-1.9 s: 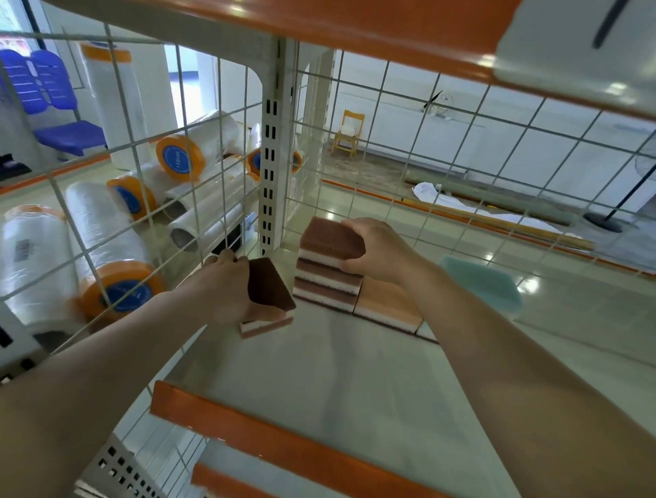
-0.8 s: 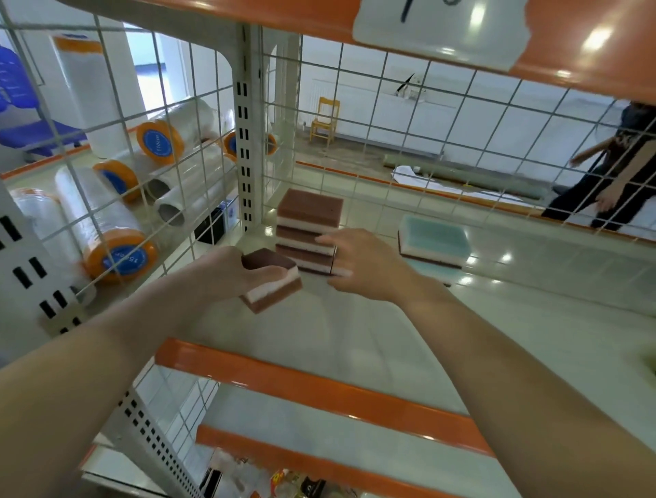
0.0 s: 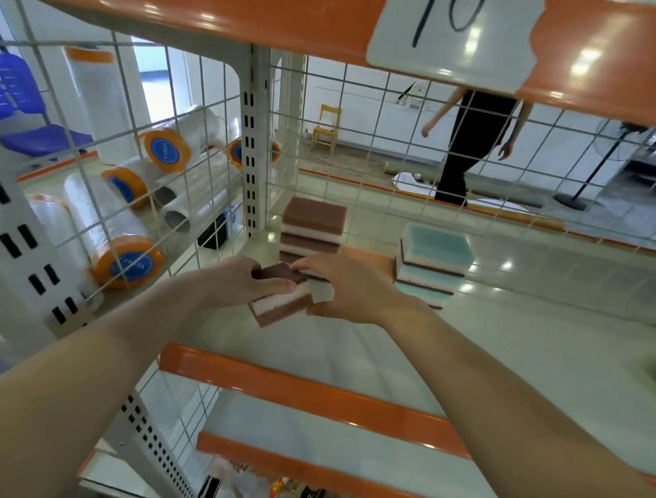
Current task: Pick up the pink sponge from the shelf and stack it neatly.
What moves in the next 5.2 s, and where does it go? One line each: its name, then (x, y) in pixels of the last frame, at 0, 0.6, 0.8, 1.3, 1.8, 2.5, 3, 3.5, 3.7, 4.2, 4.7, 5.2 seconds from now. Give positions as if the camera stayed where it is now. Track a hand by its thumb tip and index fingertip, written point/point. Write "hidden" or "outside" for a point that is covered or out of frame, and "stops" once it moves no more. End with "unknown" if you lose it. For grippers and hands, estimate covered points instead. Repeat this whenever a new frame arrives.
brown and white sponge: (281, 294) (296, 286) (300, 281) (287, 271) (280, 280) (289, 295) (300, 276) (326, 200) (322, 205) (324, 241) (317, 291) (305, 294)
left hand: (297, 281)/(270, 296) (274, 272)/(257, 250) (262, 280)/(254, 253) (268, 310)/(262, 253) (256, 296)/(256, 266) (260, 277)/(262, 286) (257, 241)/(253, 243) (263, 213)/(256, 189) (264, 217)/(260, 190) (258, 268)/(261, 225) (271, 304)/(277, 261) (285, 314)/(293, 288)
right hand: (300, 307)/(289, 262) (311, 290)/(302, 262) (315, 291)/(308, 264) (306, 279)/(305, 261) (309, 295)/(304, 259) (313, 311)/(299, 249) (319, 291)/(311, 242) (337, 220)/(343, 187) (332, 227)/(339, 189) (338, 263)/(344, 218) (328, 308)/(329, 269) (313, 318)/(318, 266)

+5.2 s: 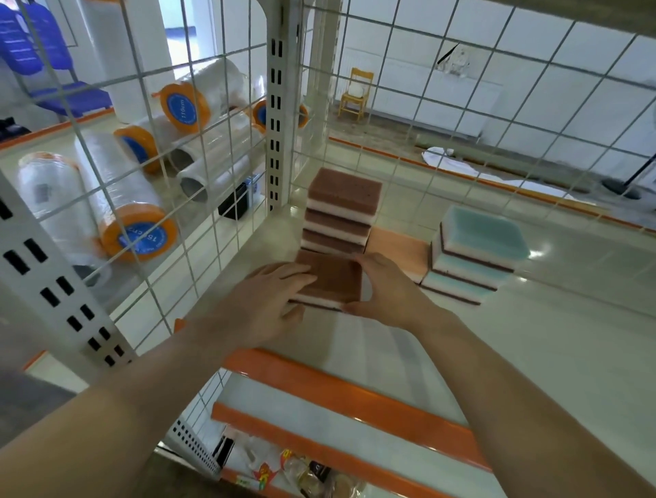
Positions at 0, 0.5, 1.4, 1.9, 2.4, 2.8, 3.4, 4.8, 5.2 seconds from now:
brown and white sponge: (329, 279) (328, 266) (332, 263) (326, 262) stops
left hand: (307, 303)/(317, 271) (311, 287)/(319, 253) (317, 280)/(325, 245) (339, 290)/(351, 259) (398, 330)/(409, 299) (527, 387)/(531, 344) outside outside outside
right hand: (336, 306)/(344, 248) (363, 306)/(368, 243) (369, 291)/(377, 246) (383, 304)/(388, 255) (463, 350)/(471, 301) (637, 444)/(635, 385) outside outside outside

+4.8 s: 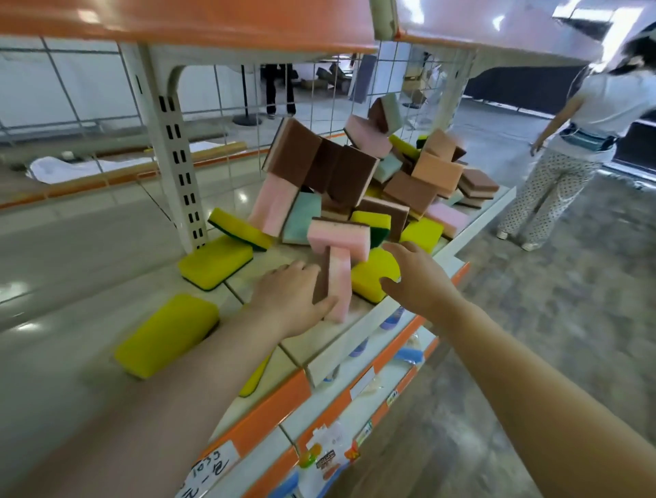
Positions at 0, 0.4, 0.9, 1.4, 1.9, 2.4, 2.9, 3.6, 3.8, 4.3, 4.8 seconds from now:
pink sponge with brown pad: (339, 237) (339, 237) (340, 236) (331, 236) (305, 252) (197, 342) outside outside outside outside outside
pink sponge with brown pad: (337, 282) (337, 274) (328, 279) (299, 270) (257, 279) (117, 398) outside outside outside outside outside
left hand: (338, 293)/(318, 276) (358, 281)/(323, 270) (340, 284)/(309, 285) (315, 277)/(290, 278) (275, 299)/(235, 296) (120, 439)/(59, 435) outside unknown
right hand: (378, 274)/(380, 235) (375, 248)/(372, 215) (355, 248)/(351, 210) (346, 240)/(339, 219) (318, 258)/(309, 232) (212, 348)/(203, 304) outside outside outside outside outside

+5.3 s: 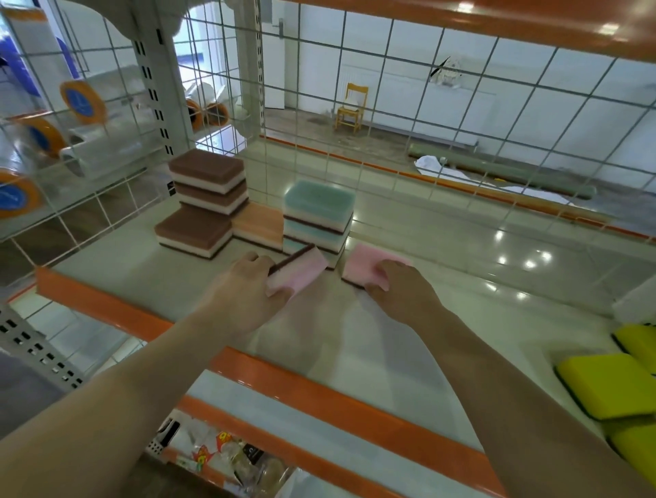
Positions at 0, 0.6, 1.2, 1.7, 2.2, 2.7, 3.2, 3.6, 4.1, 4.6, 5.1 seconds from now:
pink sponge with brown pad: (297, 271) (293, 272) (303, 279) (335, 295) (357, 312) (381, 287) (395, 252) (385, 240) (375, 239) stops
left hand: (290, 286)/(272, 271) (285, 290)/(268, 272) (295, 291)/(282, 266) (318, 274)/(308, 278) (335, 284)/(319, 303) (335, 267)/(315, 257) (311, 248)/(303, 219) (316, 243)/(321, 193) (323, 237)/(331, 190) (323, 234)/(330, 192) (316, 235)/(326, 195)
right hand: (367, 279)/(376, 260) (359, 277)/(367, 253) (367, 278)/(368, 244) (363, 323)/(360, 256) (374, 336)/(367, 265) (401, 312)/(399, 257) (405, 269)/(420, 221) (394, 253)/(406, 224) (384, 250)/(395, 216) (381, 253)/(390, 226) (385, 252)/(389, 226)

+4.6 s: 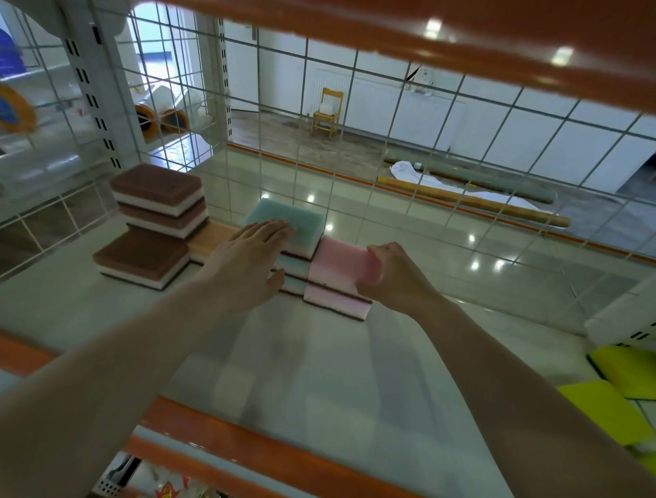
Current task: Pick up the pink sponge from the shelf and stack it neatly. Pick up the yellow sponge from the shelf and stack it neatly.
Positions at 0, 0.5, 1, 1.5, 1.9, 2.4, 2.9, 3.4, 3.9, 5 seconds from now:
yellow sponge with green pad: (645, 458) (645, 458) (645, 458) (645, 458) (645, 458) (645, 458) (645, 458) (645, 458) outside outside
yellow sponge with green pad: (606, 411) (606, 411) (606, 411) (606, 411) (606, 411) (606, 411) (606, 411) (606, 411) (620, 427) (592, 393)
left hand: (289, 264)/(296, 216) (282, 265)/(293, 219) (284, 265)/(293, 220) (286, 277)/(299, 250) (310, 315)/(330, 293) (376, 360)/(391, 339) (490, 403)/(491, 381) (576, 427)/(550, 385) (612, 432)/(563, 374) (589, 409)/(540, 357)
right hand: (355, 282)/(364, 251) (358, 280)/(362, 250) (354, 278)/(362, 247) (356, 283)/(366, 241) (377, 313)/(387, 272) (473, 372)/(478, 338) (617, 440)/(610, 396) outside outside outside/(639, 432)

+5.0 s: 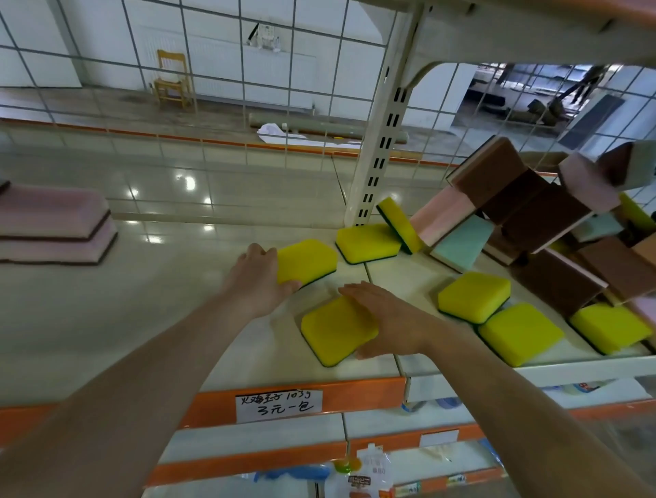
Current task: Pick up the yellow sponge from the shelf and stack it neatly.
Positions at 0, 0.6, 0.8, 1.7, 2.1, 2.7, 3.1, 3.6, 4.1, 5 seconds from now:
yellow sponge with green pad: (339, 329) (288, 314) (258, 318) (134, 327) (136, 314) (146, 277) (135, 254) (128, 245) (121, 245) (101, 241)
yellow sponge with green pad: (302, 264) (222, 265) (185, 271) (19, 306) (3, 306) (6, 301) (7, 301) (7, 300) (11, 300) (104, 293)
left hand: (301, 277)/(273, 249) (216, 282)/(191, 259) (178, 288)/(151, 264) outside outside outside outside outside outside (83, 311)/(91, 253)
right hand: (350, 353)/(337, 282) (298, 337)/(294, 270) (267, 341)/(266, 274) (135, 351)/(161, 278) (142, 335)/(164, 285) (162, 290)/(165, 266) (145, 277)/(151, 248) (138, 268)/(141, 235) (129, 270)/(137, 232) (113, 323)/(122, 251)

